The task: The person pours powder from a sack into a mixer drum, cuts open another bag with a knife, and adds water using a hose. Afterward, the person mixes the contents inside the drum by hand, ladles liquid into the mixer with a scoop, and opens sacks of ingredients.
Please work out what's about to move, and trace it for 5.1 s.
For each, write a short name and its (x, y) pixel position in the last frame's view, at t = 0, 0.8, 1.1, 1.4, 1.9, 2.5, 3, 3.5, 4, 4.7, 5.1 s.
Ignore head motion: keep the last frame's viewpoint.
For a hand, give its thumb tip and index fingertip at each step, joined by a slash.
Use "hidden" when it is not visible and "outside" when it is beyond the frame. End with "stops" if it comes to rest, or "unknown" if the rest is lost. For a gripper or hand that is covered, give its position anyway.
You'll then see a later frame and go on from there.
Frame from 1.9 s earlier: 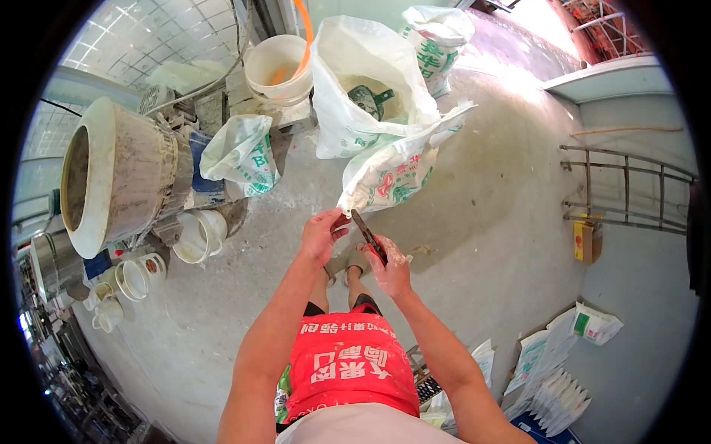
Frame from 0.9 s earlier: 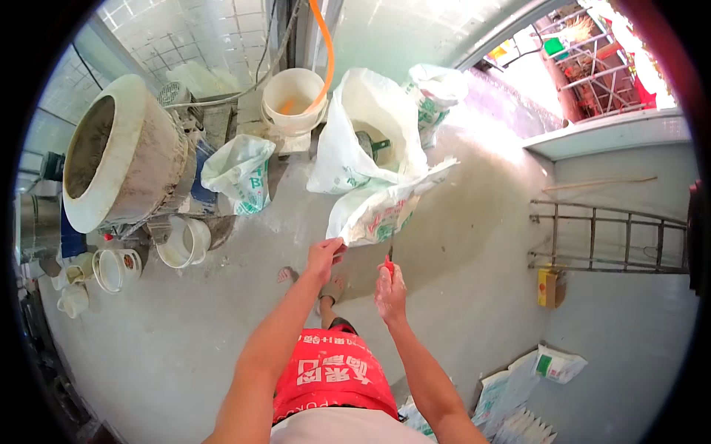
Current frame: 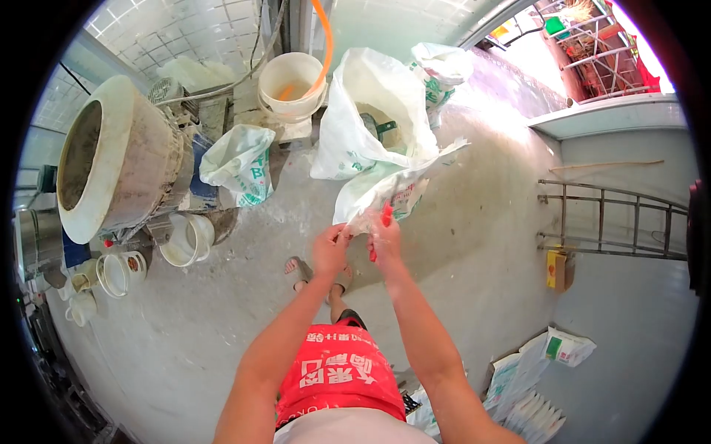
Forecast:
red utility knife: (384, 220) (381, 229) (384, 230) (390, 232) (430, 247) (646, 226) (630, 286) outside (497, 194) (466, 106) (499, 124)
white sack with red and green print: (387, 194) (392, 195) (395, 199) (397, 199) (410, 204) (410, 204) (410, 204) (410, 204) (410, 204) (382, 194) (387, 192)
white stitching string: hidden hidden (353, 242) (334, 210) hidden hidden hidden (379, 439) (340, 318) (338, 309) (320, 358)
left hand: (347, 231)/(349, 228) (356, 234)/(353, 234) (355, 233)/(355, 235) (318, 205)/(322, 208) (306, 184)/(306, 177) unknown
right hand: (373, 218)/(376, 220) (365, 235)/(365, 235) (366, 237)/(366, 236) (370, 237)/(371, 237) (417, 246)/(418, 249) (653, 211)/(646, 224) unknown

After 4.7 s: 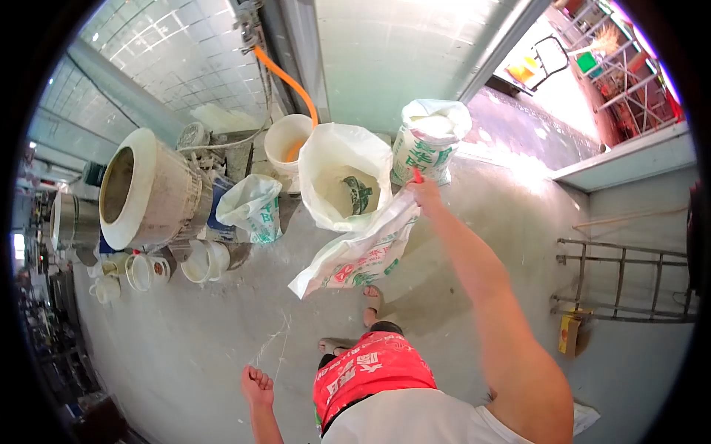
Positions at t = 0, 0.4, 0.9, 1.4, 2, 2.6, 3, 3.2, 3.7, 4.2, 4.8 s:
red utility knife: (418, 178) (437, 200) (212, 381) outside outside outside outside outside hidden hidden hidden
white stitching string: (272, 344) (256, 376) (211, 414) hidden hidden hidden hidden hidden outside outside outside
small white paper tag: hidden hidden (229, 389) outside outside hidden hidden hidden hidden outside outside
left hand: (248, 367)/(252, 378) (245, 386)/(249, 396) (212, 415)/(217, 422) outside outside outside outside outside outside outside outside
right hand: (405, 188)/(408, 189) (429, 195)/(427, 198) (221, 379)/(225, 379) outside outside outside outside outside outside outside outside

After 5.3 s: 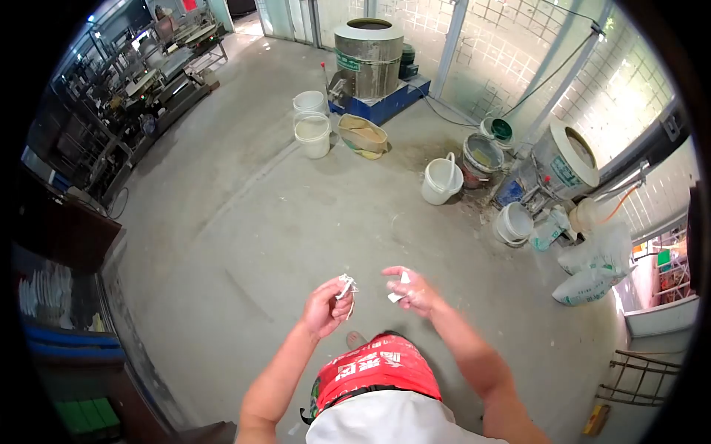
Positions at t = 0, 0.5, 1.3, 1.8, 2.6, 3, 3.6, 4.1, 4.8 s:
white stitching string: (348, 290) (226, 156) (233, 55) (233, 36) (265, 11) (267, 1) outside hidden hidden
small white paper tag: (398, 291) (252, 172) (237, 54) (236, 33) (265, 12) (268, 1) outside hidden hidden
left hand: (342, 283)/(344, 294) (221, 153)/(223, 156) (232, 54)/(234, 56) (231, 37)/(232, 38) (263, 11)/(265, 12) (264, 1)/(267, 1) outside outside outside
right hand: (389, 285)/(384, 278) (243, 168)/(246, 177) (231, 53)/(233, 56) (232, 34)/(233, 36) (264, 10)/(265, 11) (267, 2)/(267, 1) outside outside outside

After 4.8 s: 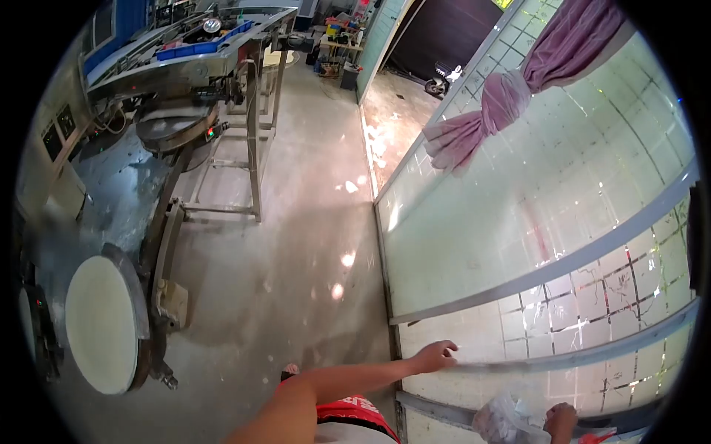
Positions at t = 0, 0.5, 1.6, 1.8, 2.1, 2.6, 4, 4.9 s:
left hand: (454, 362)/(454, 350) (352, 248)/(353, 248) (262, 186)/(263, 192) (280, 173)/(279, 179) (298, 158)/(294, 161) (303, 114)/(301, 117) (356, 285)/(356, 286) outside
right hand: (549, 416)/(552, 412) (465, 238)/(467, 232) (365, 149)/(365, 150) (365, 137)/(364, 139) (367, 122)/(366, 124) (372, 115)/(371, 116) (283, 181)/(282, 179) (247, 364)/(248, 360)

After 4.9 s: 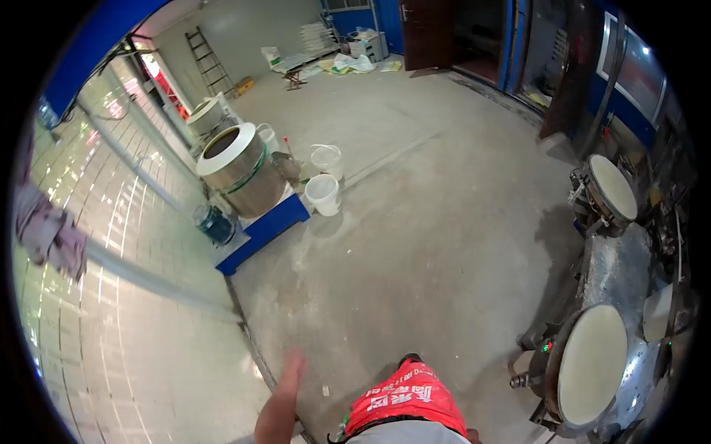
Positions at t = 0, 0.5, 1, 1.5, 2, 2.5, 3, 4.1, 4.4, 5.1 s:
left hand: (300, 351)/(303, 352) (313, 277)/(313, 277) (320, 169)/(320, 172) unknown
right hand: (459, 430)/(459, 431) (458, 262)/(458, 264) (418, 144)/(419, 147) (393, 87)/(392, 91) (364, 64)/(364, 65) (334, 52)/(334, 52) (301, 53)/(302, 54) (229, 86)/(229, 86) (211, 98)/(211, 99) (198, 125)/(197, 127)

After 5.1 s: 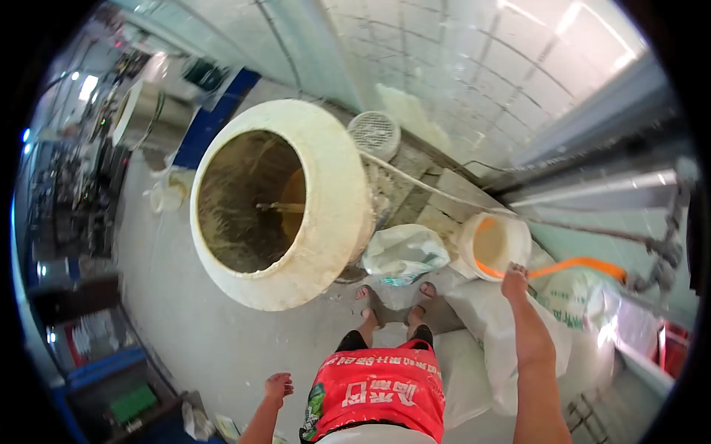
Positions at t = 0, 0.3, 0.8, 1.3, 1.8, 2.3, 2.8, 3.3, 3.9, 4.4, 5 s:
orange hose: (544, 271) (535, 278) (537, 277) (368, 166) (322, 282) (353, 325) (416, 306) (374, 298) (351, 289) (299, 255) (294, 248)
left hand: (286, 376)/(288, 374) (310, 392)/(312, 391) (316, 376)/(319, 372) (273, 362)/(276, 359) (192, 331)/(187, 315) (297, 271)/(299, 261) (286, 246)/(288, 232) (286, 249)/(287, 233) (291, 246)/(289, 236) (258, 256)/(258, 236) (199, 296)/(200, 291)
right hand: (509, 277)/(512, 267) (508, 278)/(509, 273) (520, 258)/(522, 269) (347, 292)/(347, 294) (297, 283)/(315, 270) (298, 295)/(305, 272) (659, 293)/(667, 289) (673, 293)/(675, 285) (433, 315)/(426, 290) (289, 255)/(283, 236) (270, 245)/(266, 231)

